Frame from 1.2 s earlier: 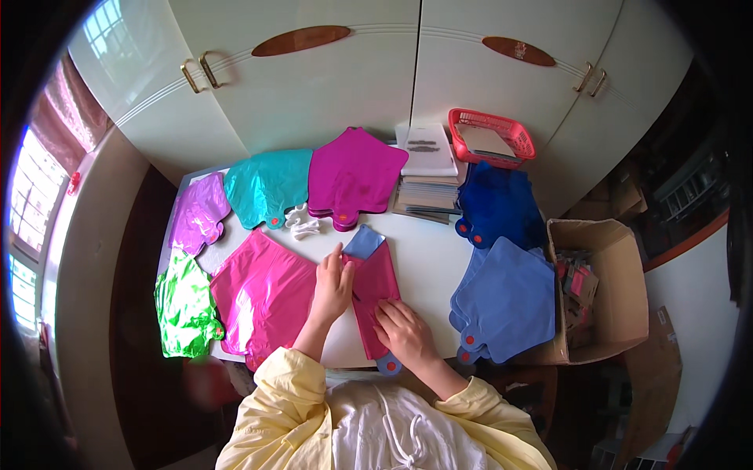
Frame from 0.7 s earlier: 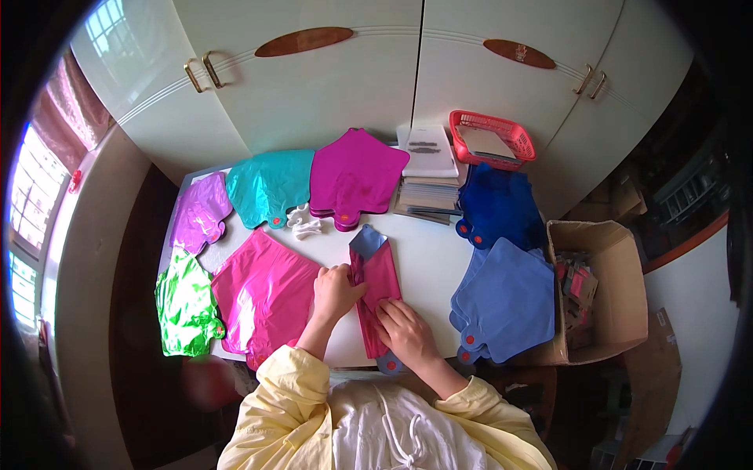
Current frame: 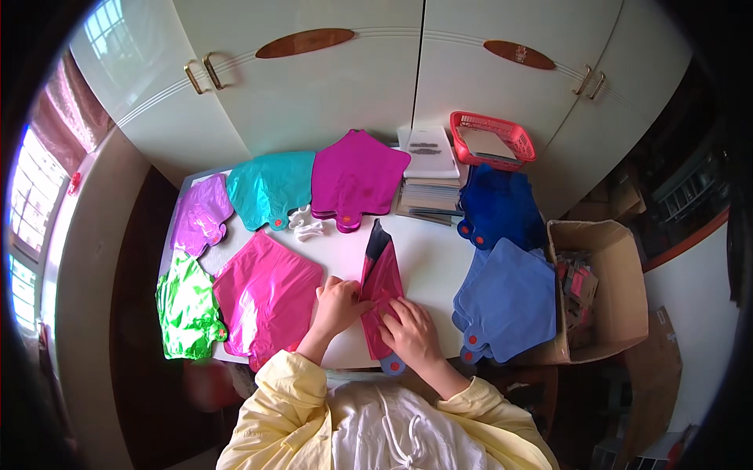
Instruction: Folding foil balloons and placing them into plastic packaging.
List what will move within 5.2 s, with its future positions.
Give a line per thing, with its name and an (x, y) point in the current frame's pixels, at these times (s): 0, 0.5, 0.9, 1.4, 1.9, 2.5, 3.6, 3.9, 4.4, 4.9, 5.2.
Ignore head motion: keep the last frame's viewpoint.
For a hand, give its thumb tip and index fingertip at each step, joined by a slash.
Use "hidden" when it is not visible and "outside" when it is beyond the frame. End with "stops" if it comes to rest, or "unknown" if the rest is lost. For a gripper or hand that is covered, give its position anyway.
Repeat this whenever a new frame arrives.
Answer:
pink and blue foil balloon bundle: (380, 294) (379, 295) (381, 308) (382, 306) (388, 325) (395, 332) (390, 343) (389, 344) (390, 354) (382, 343) (381, 345)
left hand: (372, 306)/(357, 300) (370, 306)/(355, 301) (371, 309)/(366, 302) (368, 308)/(359, 303) (359, 313)/(370, 305) (356, 322)/(369, 309) (355, 328)/(370, 310) (355, 336)/(369, 313) (363, 369)/(377, 354) (362, 347)/(365, 344) (360, 346)/(361, 344)
right hand: (383, 326)/(387, 311) (383, 326)/(392, 310) (384, 326)/(393, 307) (384, 327)/(396, 307) (389, 333)/(399, 312) (390, 335)/(396, 310) (403, 334)/(383, 325) (404, 335)/(385, 323) (409, 353)/(385, 336) (393, 343)/(396, 344) (411, 335)/(398, 340)

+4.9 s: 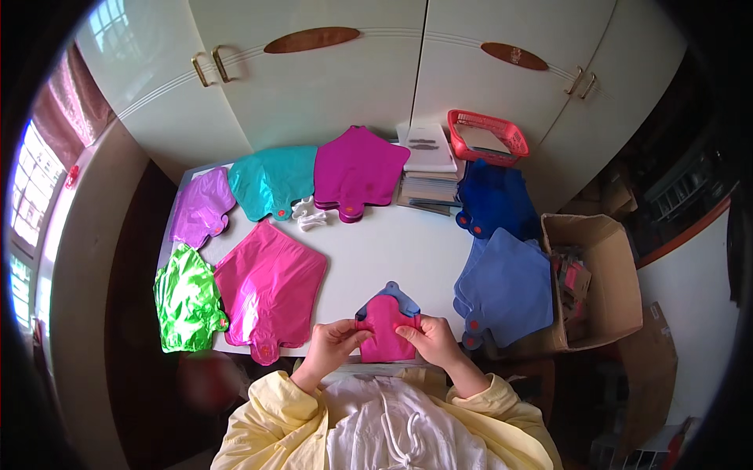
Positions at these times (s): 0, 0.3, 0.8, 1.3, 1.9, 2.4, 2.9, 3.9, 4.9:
left hand: (366, 333)/(369, 330) (363, 333)/(365, 331) (363, 332)/(362, 332) (353, 323)/(363, 327) (352, 320)/(353, 322) (365, 316)/(364, 315) (364, 301)/(361, 293) (364, 318)/(364, 315) (397, 360)/(384, 309)
right hand: (397, 328)/(399, 330) (414, 319)/(402, 325) (408, 322)/(407, 315) (404, 319)/(406, 320) (401, 320)/(401, 320) (401, 310)/(405, 317) (406, 294)/(409, 291) (401, 310)/(397, 298) (404, 328)/(402, 306)

